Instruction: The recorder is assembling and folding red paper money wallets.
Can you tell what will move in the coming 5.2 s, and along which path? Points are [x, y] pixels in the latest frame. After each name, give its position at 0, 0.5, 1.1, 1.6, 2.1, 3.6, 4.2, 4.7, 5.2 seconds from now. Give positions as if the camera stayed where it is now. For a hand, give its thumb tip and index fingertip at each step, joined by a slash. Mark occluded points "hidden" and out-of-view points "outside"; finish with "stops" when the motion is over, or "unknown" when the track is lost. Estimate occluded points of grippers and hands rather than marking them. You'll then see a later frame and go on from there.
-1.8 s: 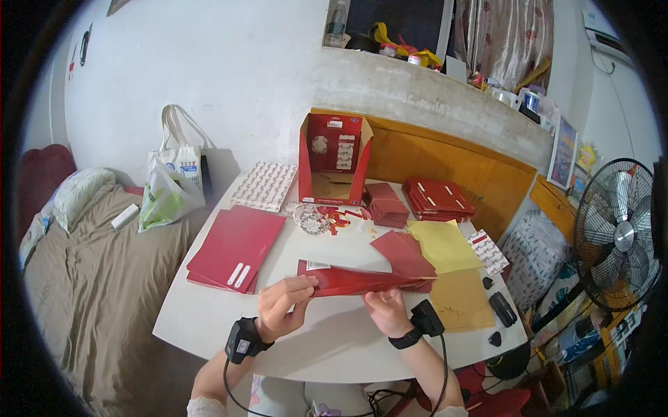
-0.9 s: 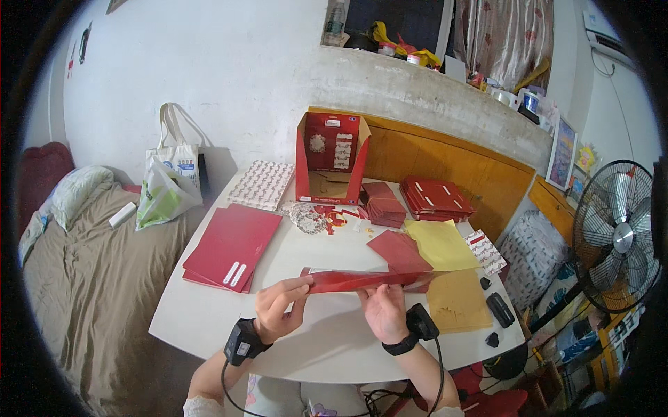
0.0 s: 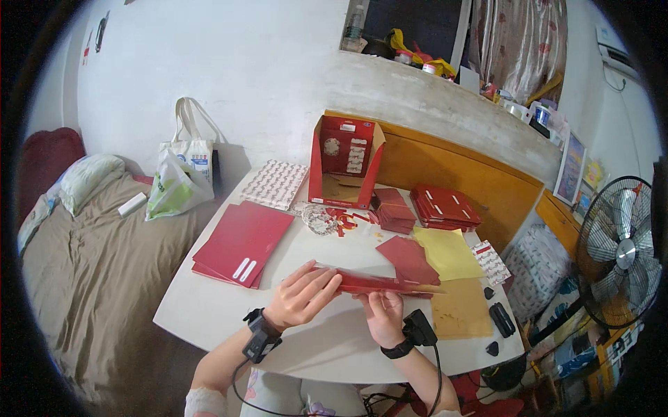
red cardboard money wallet packaging sleeve: [371, 283] [363, 283] [344, 272] [349, 267] [353, 276] [343, 271] [334, 276] [336, 276] [340, 276]
left hand: [333, 289]/[337, 275] [325, 294]/[335, 278] [314, 276]/[324, 262] [312, 272]/[321, 263] [319, 286]/[327, 271] [323, 287]/[329, 277] [338, 306]/[345, 296] [331, 301]/[340, 291] [321, 298]/[329, 285]
right hand: [370, 294]/[367, 287] [368, 295]/[358, 289] [378, 283]/[390, 278] [382, 285]/[400, 273] [381, 295]/[380, 284] [377, 291]/[373, 285] [355, 303]/[355, 299] [374, 298]/[368, 293] [378, 301]/[373, 292]

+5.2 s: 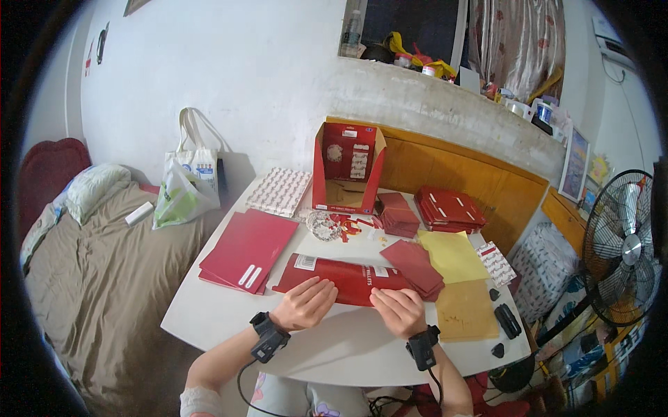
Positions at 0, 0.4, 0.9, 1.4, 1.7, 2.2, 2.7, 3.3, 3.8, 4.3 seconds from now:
left hand: [325, 302]/[332, 289] [309, 288]/[316, 275] [303, 288]/[309, 278] [301, 290]/[303, 277] [297, 293]/[299, 279] [344, 309]/[353, 293] [352, 310]/[359, 296] [343, 309]/[351, 295] [332, 303]/[341, 285] [321, 297]/[333, 283]
right hand: [381, 305]/[375, 296] [393, 299]/[386, 291] [393, 297]/[388, 291] [394, 297]/[389, 291] [394, 297]/[389, 291] [382, 305]/[376, 298] [375, 309]/[371, 299] [373, 308]/[368, 300] [383, 302]/[377, 293] [389, 301]/[383, 292]

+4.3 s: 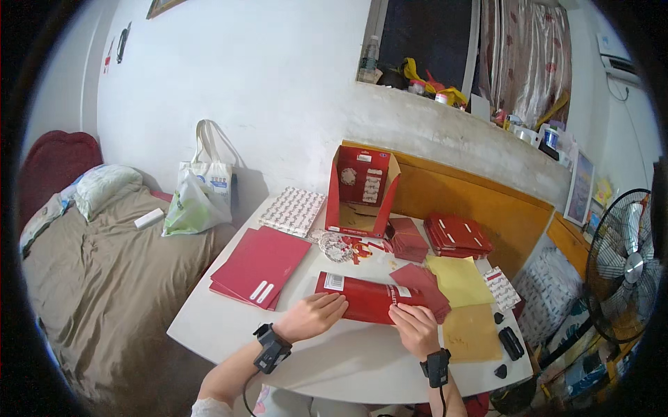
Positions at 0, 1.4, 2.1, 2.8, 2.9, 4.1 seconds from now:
red cardboard money wallet packaging sleeve: [365, 298] [371, 295] [373, 294] [363, 276] [360, 269] [356, 315]
left hand: [331, 316]/[344, 302] [325, 305]/[332, 289] [316, 298]/[327, 284] [314, 290]/[314, 272] [308, 285]/[303, 267] [318, 285]/[326, 288]
right hand: [397, 321]/[392, 312] [413, 314]/[410, 304] [410, 316]/[411, 304] [403, 323]/[428, 310] [404, 323]/[431, 308] [407, 322]/[399, 294]

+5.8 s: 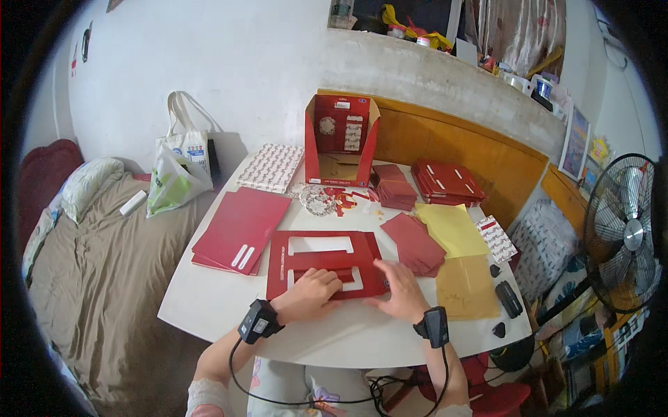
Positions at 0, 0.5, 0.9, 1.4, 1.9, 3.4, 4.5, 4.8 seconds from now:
red cardboard money wallet packaging sleeve: [325, 266] [332, 258] [325, 260] [328, 260] [328, 259] [354, 256] [349, 259] [344, 260]
left hand: [339, 307]/[337, 291] [330, 281]/[330, 271] [328, 283]/[345, 265] [345, 288]/[355, 265] [340, 287]/[347, 267] [303, 245]/[303, 242] [330, 285]/[336, 265] [335, 292]/[344, 267]
right hand: [365, 299]/[378, 264] [378, 290]/[379, 275] [367, 294]/[362, 282] [358, 301]/[353, 291] [359, 301]/[354, 291] [397, 276]/[395, 269] [348, 280]/[339, 266] [350, 282]/[341, 271]

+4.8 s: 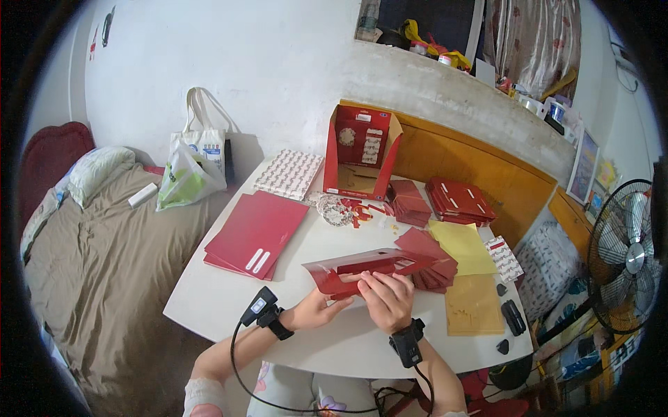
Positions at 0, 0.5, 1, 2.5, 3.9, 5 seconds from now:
left hand: [352, 302]/[362, 278] [351, 309]/[362, 291] [351, 305]/[365, 291] [340, 295]/[347, 292] [335, 286]/[339, 286] [331, 274]/[334, 271]
right hand: [367, 293]/[360, 282] [369, 296]/[363, 289] [367, 301]/[362, 293] [378, 292]/[373, 285] [397, 283]/[394, 276] [412, 276]/[413, 270]

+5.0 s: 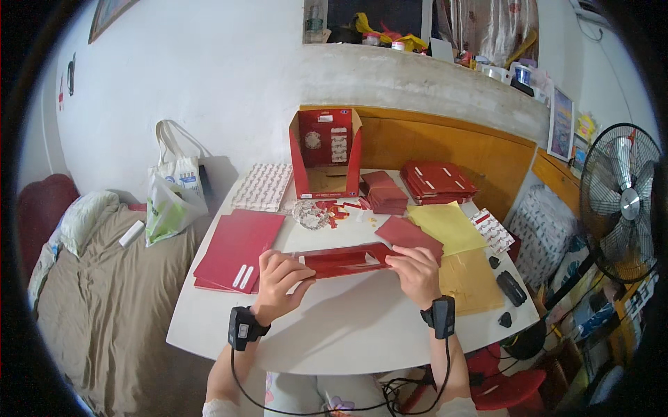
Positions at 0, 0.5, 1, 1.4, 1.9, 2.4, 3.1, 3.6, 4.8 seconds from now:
red cardboard money wallet packaging sleeve: [342, 261] [341, 258] [346, 264] [350, 269] [347, 269] [347, 270] [343, 267] [343, 264] [332, 272]
left hand: [309, 277]/[310, 274] [301, 273]/[302, 269] [314, 286]/[316, 285] [328, 299]/[329, 297] [325, 300]/[327, 298] [327, 301]/[329, 299] [315, 292]/[320, 290] [304, 282]/[306, 282] [330, 319]/[328, 303]
right hand: [392, 266]/[390, 259] [396, 262]/[398, 255] [369, 278]/[361, 270] [350, 297]/[344, 293] [352, 297]/[346, 292] [350, 301]/[346, 300] [371, 286]/[364, 282] [387, 276]/[379, 274] [355, 311]/[357, 296]

